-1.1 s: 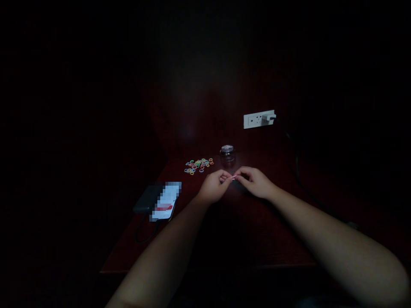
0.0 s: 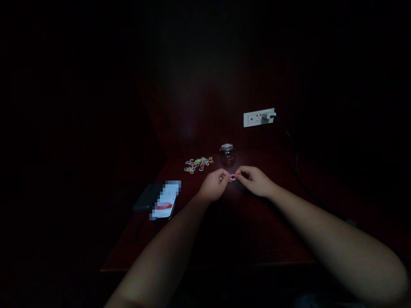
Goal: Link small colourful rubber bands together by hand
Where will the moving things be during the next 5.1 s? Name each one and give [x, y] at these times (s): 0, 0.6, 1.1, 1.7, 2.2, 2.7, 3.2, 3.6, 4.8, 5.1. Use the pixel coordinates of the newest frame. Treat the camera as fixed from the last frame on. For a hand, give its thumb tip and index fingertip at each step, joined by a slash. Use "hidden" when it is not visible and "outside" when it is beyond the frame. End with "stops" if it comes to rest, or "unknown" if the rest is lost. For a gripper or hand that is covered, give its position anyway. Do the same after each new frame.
left hand: [231, 176]/[232, 179] [232, 179]/[231, 174] [233, 178]/[235, 173] [235, 179]/[238, 173] [232, 176]/[233, 172] [233, 176]/[233, 173] [231, 175]/[232, 175] stops

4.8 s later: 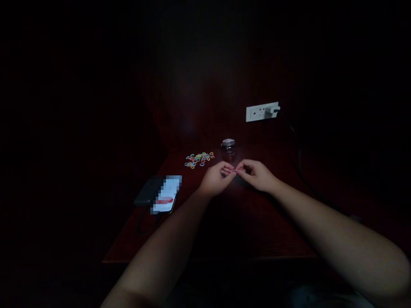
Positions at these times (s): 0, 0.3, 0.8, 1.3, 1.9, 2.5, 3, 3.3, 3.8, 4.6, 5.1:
right hand: [236, 172]/[236, 173] [236, 172]/[237, 172] [236, 174]/[237, 171] [237, 173]/[238, 174] [237, 173]/[237, 174] [242, 165]/[243, 168] [237, 174]/[236, 175] stops

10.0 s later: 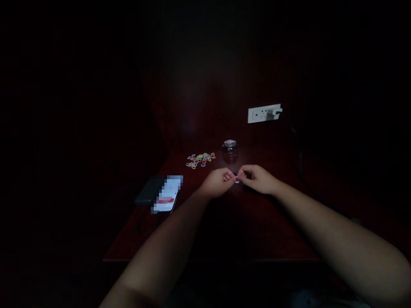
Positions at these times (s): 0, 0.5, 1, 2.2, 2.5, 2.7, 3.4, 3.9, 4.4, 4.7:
pink rubber band: [234, 179] [233, 176] [215, 171] [217, 172] stops
light purple rubber band: [237, 180] [235, 177] [233, 174] stops
left hand: [236, 180]/[235, 180] [232, 177]/[231, 178] [213, 171]/[211, 172] [235, 181]/[225, 168] [244, 183]/[233, 169] [246, 184]/[236, 169] [236, 182]/[221, 169] unknown
right hand: [238, 179]/[238, 180] [240, 176]/[239, 178] [240, 179]/[234, 173] [239, 179]/[240, 166] [239, 179]/[240, 167] [241, 178]/[241, 166] [243, 177]/[242, 166] [247, 174]/[245, 164] [241, 178]/[242, 167] unknown

